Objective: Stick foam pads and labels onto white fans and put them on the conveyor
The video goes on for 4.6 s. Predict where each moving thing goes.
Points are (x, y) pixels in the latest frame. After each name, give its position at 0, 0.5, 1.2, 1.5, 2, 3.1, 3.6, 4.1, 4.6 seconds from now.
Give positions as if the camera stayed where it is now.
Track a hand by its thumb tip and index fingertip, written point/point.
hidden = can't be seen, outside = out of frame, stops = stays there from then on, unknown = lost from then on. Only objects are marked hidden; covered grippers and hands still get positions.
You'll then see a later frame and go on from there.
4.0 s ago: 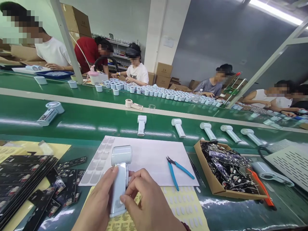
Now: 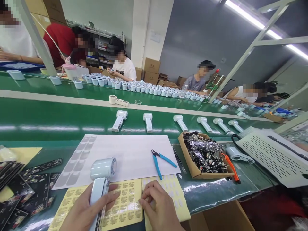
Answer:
white handheld fan: (100, 187) (98, 186) (101, 185) (98, 180) (95, 176) (92, 142) (93, 139) (93, 135) (81, 112)
left hand: (116, 188)/(111, 185) (118, 184)/(110, 184) (112, 176)/(115, 179) (99, 167)/(102, 167) (92, 167)/(97, 164) (102, 152)/(104, 136) (100, 148)/(101, 140) (99, 141)/(102, 138) (90, 112)/(91, 113)
right hand: (142, 201)/(141, 205) (134, 200)/(137, 204) (116, 213)/(124, 213) (96, 212)/(104, 207) (93, 205)/(100, 202) (97, 154)/(95, 153) (100, 143)/(110, 136) (87, 143)/(100, 119) (99, 148)/(100, 132)

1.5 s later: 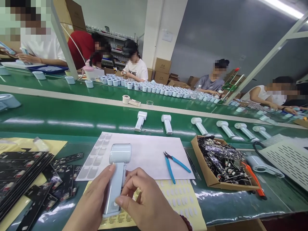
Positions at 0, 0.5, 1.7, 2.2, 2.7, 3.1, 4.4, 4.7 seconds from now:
white handheld fan: (117, 176) (113, 173) (114, 140) (115, 137) (115, 134) (101, 110) (105, 116) (105, 116)
white handheld fan: (7, 103) (7, 103) (7, 103) (7, 103) (7, 103) (7, 103) (48, 109) (61, 132)
left hand: (116, 164)/(118, 164) (109, 163)/(113, 160) (122, 150)/(121, 135) (118, 146)/(119, 138) (117, 139)/(119, 136) (107, 111)/(108, 112) (63, 119)/(63, 120) unknown
right hand: (115, 207)/(123, 204) (111, 200)/(118, 197) (117, 152)/(115, 151) (120, 141)/(126, 135) (108, 141)/(119, 119) (114, 145)/(116, 130) (114, 141)/(111, 131) (107, 134)/(108, 127)

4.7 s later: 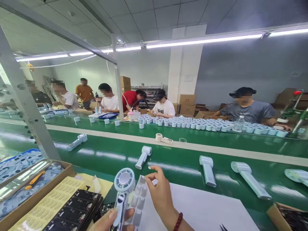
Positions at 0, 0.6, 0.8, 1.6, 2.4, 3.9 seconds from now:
white handheld fan: (121, 177) outside outside outside outside outside
right hand: (148, 178)/(148, 170) outside outside outside/(168, 216) outside outside

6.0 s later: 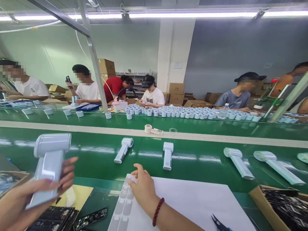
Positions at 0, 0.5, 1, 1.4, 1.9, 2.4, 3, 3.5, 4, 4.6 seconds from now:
right hand: (133, 184)/(131, 169) (127, 175)/(130, 169) outside outside outside outside outside outside outside outside

